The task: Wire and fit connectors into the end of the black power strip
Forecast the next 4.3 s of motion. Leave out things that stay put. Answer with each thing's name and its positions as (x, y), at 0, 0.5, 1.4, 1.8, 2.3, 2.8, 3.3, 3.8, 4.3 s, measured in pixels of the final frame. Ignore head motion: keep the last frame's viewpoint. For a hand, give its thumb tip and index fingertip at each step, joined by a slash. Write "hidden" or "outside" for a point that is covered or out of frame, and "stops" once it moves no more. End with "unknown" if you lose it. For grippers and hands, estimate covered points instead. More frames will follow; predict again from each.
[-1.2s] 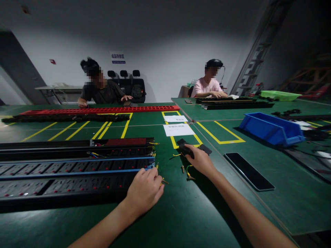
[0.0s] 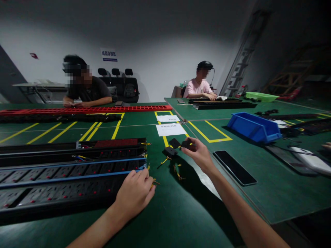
black end cap with metal stud: (188, 145) (186, 148) (176, 158) (164, 178) (171, 159) (165, 168) (167, 166) (166, 166) (164, 169)
right hand: (182, 148)/(185, 139) (185, 143)/(184, 146) (172, 164)/(173, 161) (161, 184)/(162, 183) (167, 161)/(169, 164) (161, 167)/(163, 168) (162, 164)/(164, 166) (161, 164)/(165, 166) (160, 169)/(163, 172)

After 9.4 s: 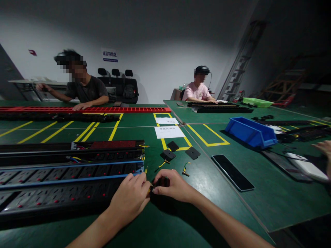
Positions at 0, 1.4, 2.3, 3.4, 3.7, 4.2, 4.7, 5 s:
black end cap with metal stud: (159, 183) (159, 184) (158, 185) (154, 190) (154, 188) (153, 187) stops
left hand: (146, 195)/(147, 190) (148, 197)/(148, 191) (147, 196)/(148, 190) (153, 197)/(149, 192) (151, 193)/(149, 192) stops
right hand: (154, 193)/(154, 185) (153, 194)/(154, 188) (154, 195)/(157, 188) (160, 187)/(159, 184) (158, 185)/(158, 184) stops

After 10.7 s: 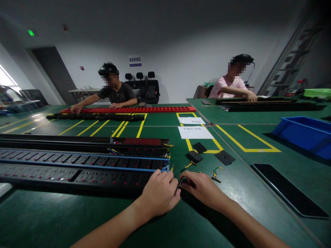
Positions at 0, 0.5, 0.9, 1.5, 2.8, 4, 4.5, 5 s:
flat black plate with hole: (224, 158) (224, 158) (224, 158) (224, 158) (224, 158) (224, 155) (217, 156) (212, 155)
right hand: (184, 184)/(181, 183) (184, 184)/(181, 183) (184, 184)/(181, 182) (183, 184)/(180, 182) (184, 183)/(182, 182) (223, 159)/(226, 148) (218, 163)/(214, 155) (216, 164)/(209, 155)

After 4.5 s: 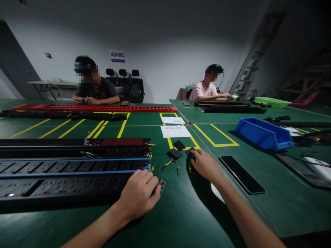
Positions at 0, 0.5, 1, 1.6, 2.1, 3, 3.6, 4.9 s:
right hand: (194, 160)/(190, 152) (192, 160)/(186, 153) (191, 160)/(187, 153) (191, 160)/(187, 152) (191, 160)/(187, 152) (191, 160)/(187, 152) (191, 160)/(186, 152) (188, 159)/(189, 165)

